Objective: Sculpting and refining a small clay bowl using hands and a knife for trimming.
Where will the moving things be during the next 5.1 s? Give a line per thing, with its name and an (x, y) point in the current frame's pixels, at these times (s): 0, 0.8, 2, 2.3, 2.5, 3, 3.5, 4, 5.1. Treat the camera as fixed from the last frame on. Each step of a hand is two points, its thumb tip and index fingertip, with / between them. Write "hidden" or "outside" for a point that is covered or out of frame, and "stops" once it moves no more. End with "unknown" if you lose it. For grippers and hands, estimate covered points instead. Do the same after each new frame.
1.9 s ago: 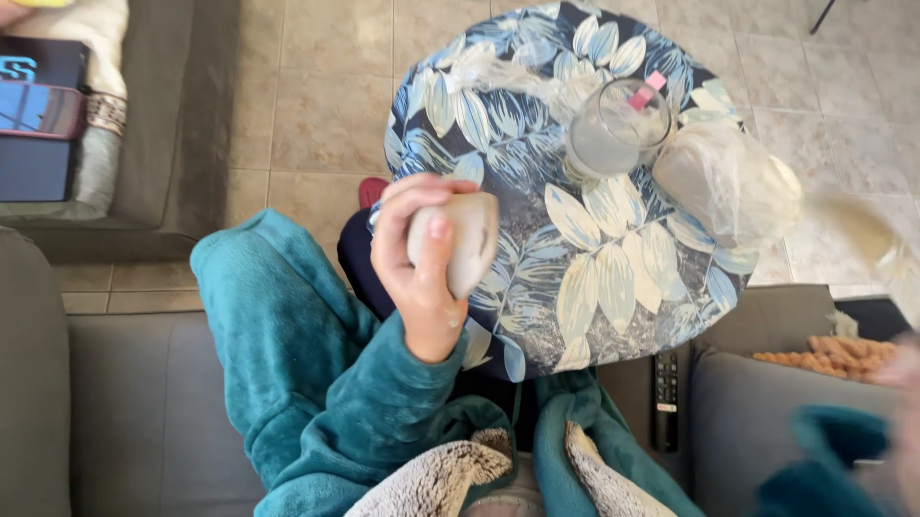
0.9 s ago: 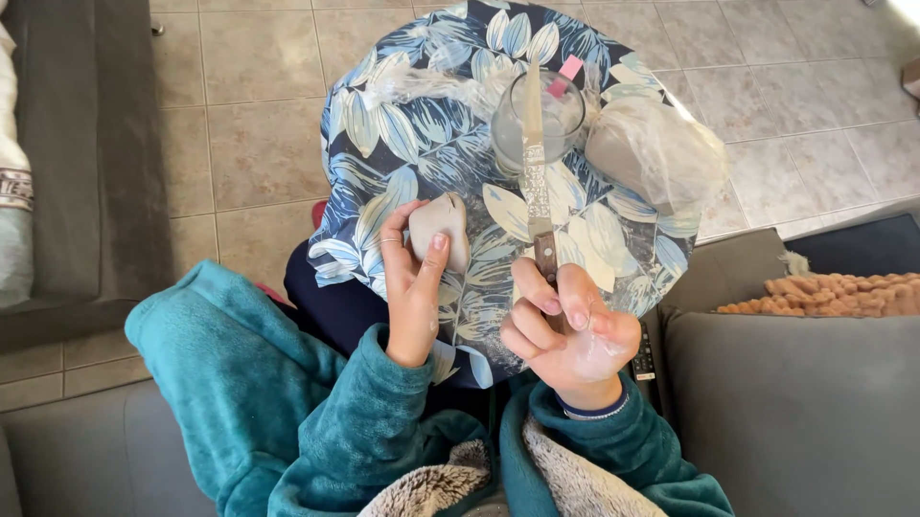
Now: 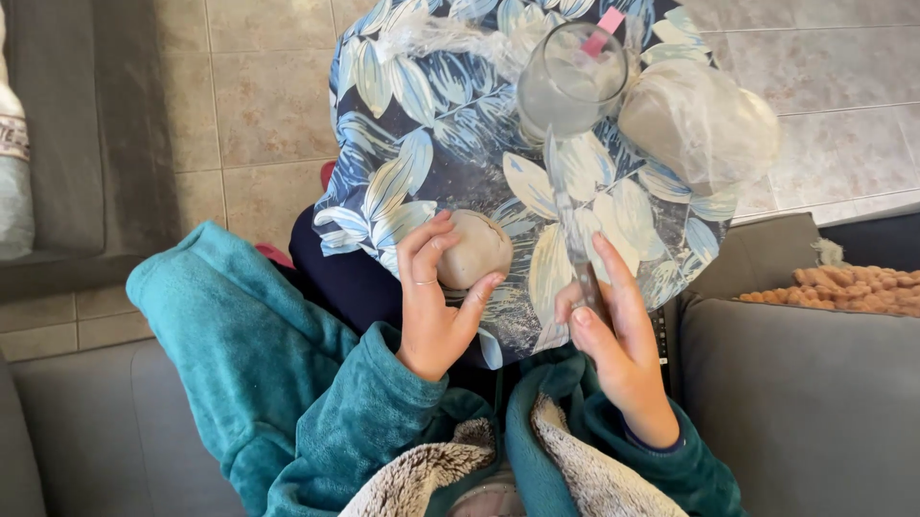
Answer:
small clay bowl: (474, 250) (454, 281) stops
wooden-handled knife: (572, 230) (504, 304) (464, 273) (494, 294) (507, 304) (485, 285) (489, 287) (516, 300) (523, 287)
left hand: (498, 277)/(452, 233) (488, 309)/(454, 290) (478, 301)/(448, 286) (482, 303)/(453, 287) (482, 303)/(450, 286) (479, 303)/(445, 281) (475, 302)/(443, 280) (476, 302)/(448, 283) (471, 311)/(441, 292)
right hand: (586, 321)/(593, 245) (549, 343)/(529, 312) (514, 318)/(479, 275) (552, 349)/(516, 299) (571, 366)/(534, 314) (543, 339)/(508, 292) (547, 347)/(511, 295) (590, 370)/(538, 309) (585, 341)/(544, 290)

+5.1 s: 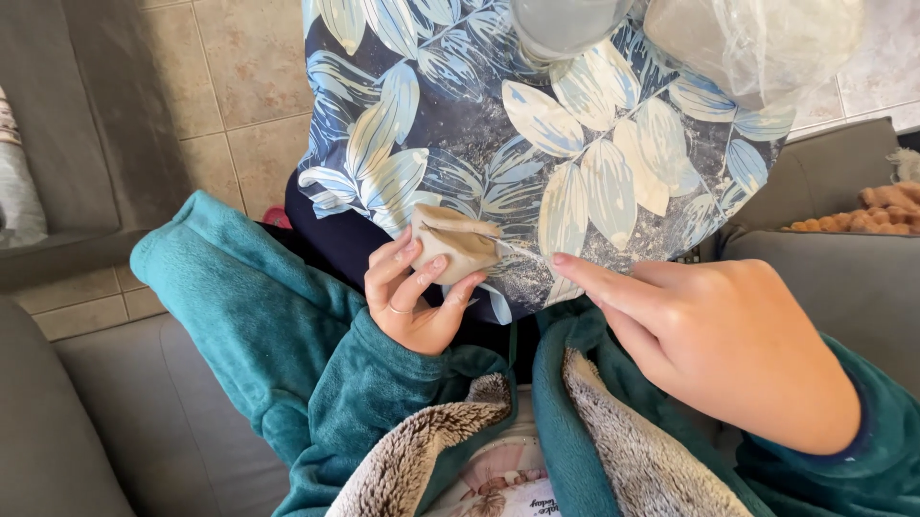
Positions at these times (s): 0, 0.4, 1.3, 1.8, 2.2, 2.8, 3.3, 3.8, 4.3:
small clay bowl: (453, 246) (450, 248) (429, 231) (448, 253) (449, 253) (445, 255) (448, 258) (440, 252) (443, 261)
wooden-handled knife: (529, 254) (551, 236) (545, 223) (484, 255) (482, 260) (448, 237) (479, 258) (451, 234) (483, 253)
strip of clay trimming: (460, 224) (462, 209) (448, 203) (460, 228) (457, 227) (450, 224) (461, 230) (448, 219) (451, 225)
left hand: (480, 277)/(439, 263) (476, 281)/(435, 270) (429, 272)/(389, 212) (473, 297)/(435, 264) (471, 298)/(436, 265) (467, 297)/(433, 267) (469, 298)/(432, 270) (466, 298)/(431, 271) (465, 300)/(426, 278)
right hand: (603, 313)/(554, 257) (631, 297)/(589, 245) (606, 278)/(589, 235) (543, 302)/(514, 257) (545, 318)/(509, 269) (519, 306)/(480, 251) (554, 340)/(512, 276) (502, 305)/(474, 238) (548, 330)/(510, 263)

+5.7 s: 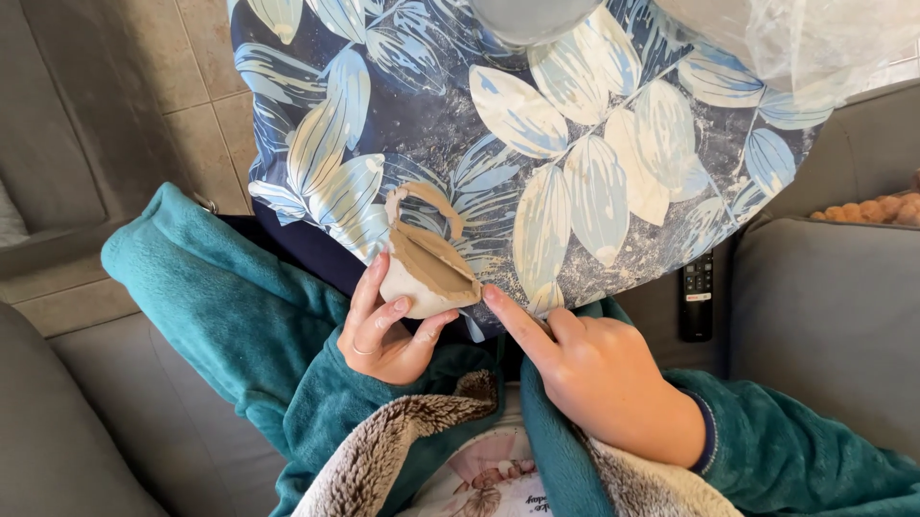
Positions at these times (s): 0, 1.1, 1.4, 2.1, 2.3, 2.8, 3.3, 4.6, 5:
small clay bowl: (428, 273) (422, 295) (430, 300) (412, 327) (446, 307) (436, 278) (430, 281) (431, 298) (431, 298)
wooden-handled knife: (460, 277) (471, 287) (475, 286) (543, 226) (557, 230) (585, 207) (643, 211) (536, 189) (717, 187)
strip of clay trimming: (427, 195) (419, 201) (425, 204) (498, 163) (512, 157) (520, 135) (576, 128) (423, 170) (407, 145)
left hand: (451, 315)/(399, 298) (468, 323)/(376, 254) (462, 315)/(381, 267) (465, 339)/(354, 288) (492, 328)/(387, 253) (485, 297)/(397, 222) (465, 302)/(385, 231) (396, 145)/(398, 116) (426, 313)/(365, 131)
right hand: (552, 344)/(493, 288) (554, 333)/(504, 306) (560, 330)/(509, 305) (594, 300)/(572, 269) (606, 291)/(579, 259) (645, 249)/(619, 210) (682, 274)/(682, 231) (604, 247)/(574, 228) (721, 284)/(732, 221)

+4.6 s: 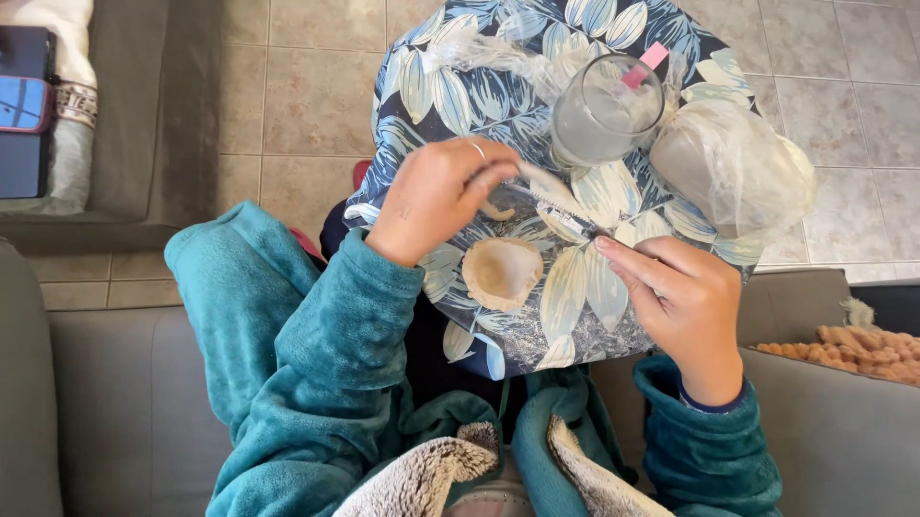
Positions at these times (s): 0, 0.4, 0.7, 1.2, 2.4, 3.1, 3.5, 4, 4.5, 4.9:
small clay bowl: (502, 273) (502, 273) (507, 269) (546, 253) (533, 249) (509, 292) (507, 299) (507, 295) (502, 290) (509, 276)
wooden-handled knife: (578, 221) (682, 240) (631, 258) (572, 275) (562, 264) (612, 237) (603, 222) stops
strip of clay trimming: (503, 198) (487, 182) stops
left hand: (508, 170)/(512, 156) (490, 288)/(486, 160) (482, 306)/(500, 201) (533, 293)/(543, 216) (534, 283)/(522, 208) (523, 321)/(506, 231) (525, 321)/(491, 227) (530, 321)/(487, 235) (524, 309)/(455, 229) (527, 323)/(460, 224)
right hand: (616, 264)/(604, 241) (685, 297)/(691, 261) (658, 304)/(648, 266) (590, 334)/(595, 289) (587, 330)/(582, 277) (602, 281)/(604, 244) (534, 289)/(525, 252) (503, 339)/(485, 304) (487, 333)/(476, 290) (486, 322)/(502, 287)

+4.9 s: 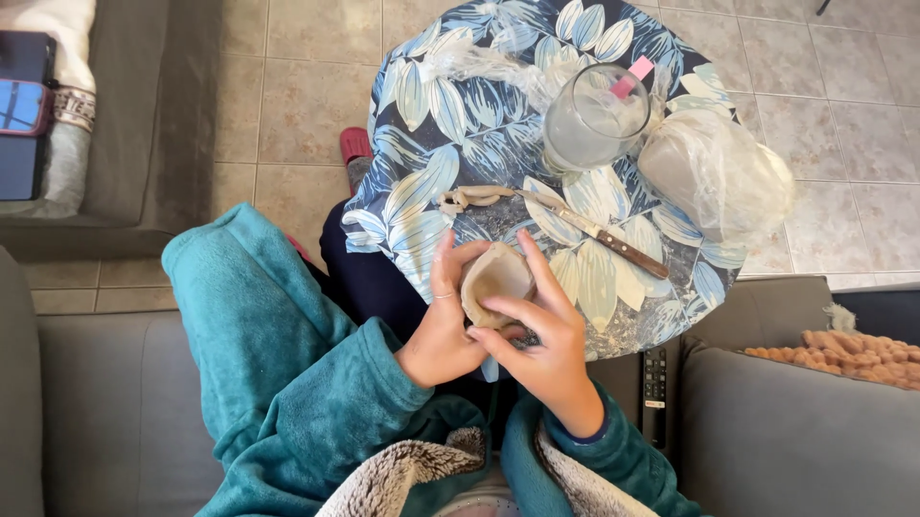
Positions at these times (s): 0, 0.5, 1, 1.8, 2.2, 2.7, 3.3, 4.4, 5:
small clay bowl: (497, 286) (526, 272) (492, 238) (509, 236) (514, 230) (509, 231) (511, 236) (476, 256) (484, 261)
left hand: (515, 333)/(450, 234) (559, 302)/(539, 218) (530, 267)/(500, 196) (542, 266)/(515, 197) (526, 257)/(511, 197) (531, 252)/(510, 193) (537, 256)/(506, 196) (467, 296)/(472, 265) (500, 304)/(464, 196)
right hand: (474, 332)/(490, 297) (548, 299)/(541, 235) (540, 130)/(596, 166) (573, 244)/(565, 196) (480, 325)/(472, 263) (511, 319)/(498, 250) (517, 318)/(490, 268) (482, 297)/(470, 280) (495, 330)/(488, 284)

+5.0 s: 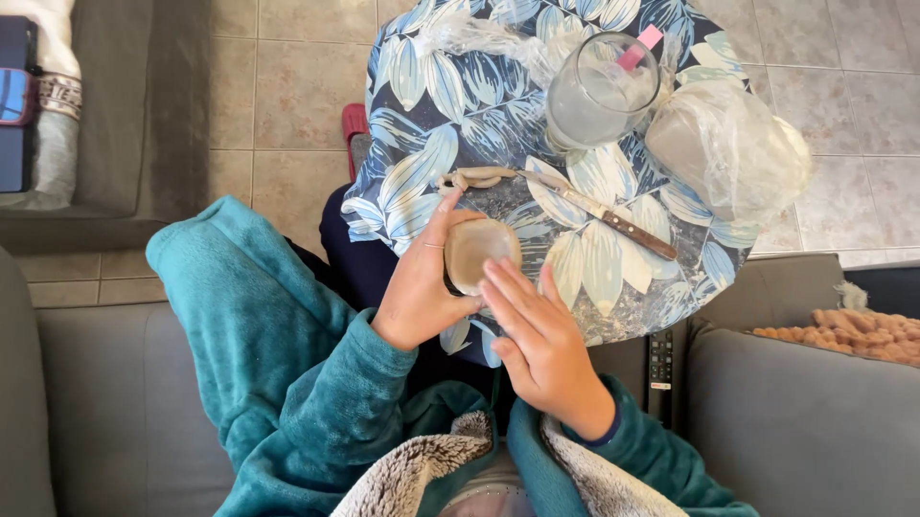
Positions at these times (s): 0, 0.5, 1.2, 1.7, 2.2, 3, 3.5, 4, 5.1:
small clay bowl: (482, 256) (470, 254) (471, 259) (470, 257) (472, 265) (453, 264) (452, 251) (444, 262) (499, 267)
left hand: (500, 300)/(458, 188) (503, 292)/(402, 183) (495, 287)/(408, 191) (495, 285)/(401, 192) (495, 288)/(403, 195) (487, 287)/(405, 199) (501, 282)/(436, 214) (485, 261)/(447, 209) (518, 293)/(436, 195)
right hand: (495, 329)/(487, 281) (481, 225)/(470, 203) (488, 230)/(479, 201) (512, 307)/(506, 253) (531, 228)/(479, 212) (466, 256)/(438, 232) (469, 242)/(450, 215) (443, 247)/(416, 233) (526, 255)/(523, 220)

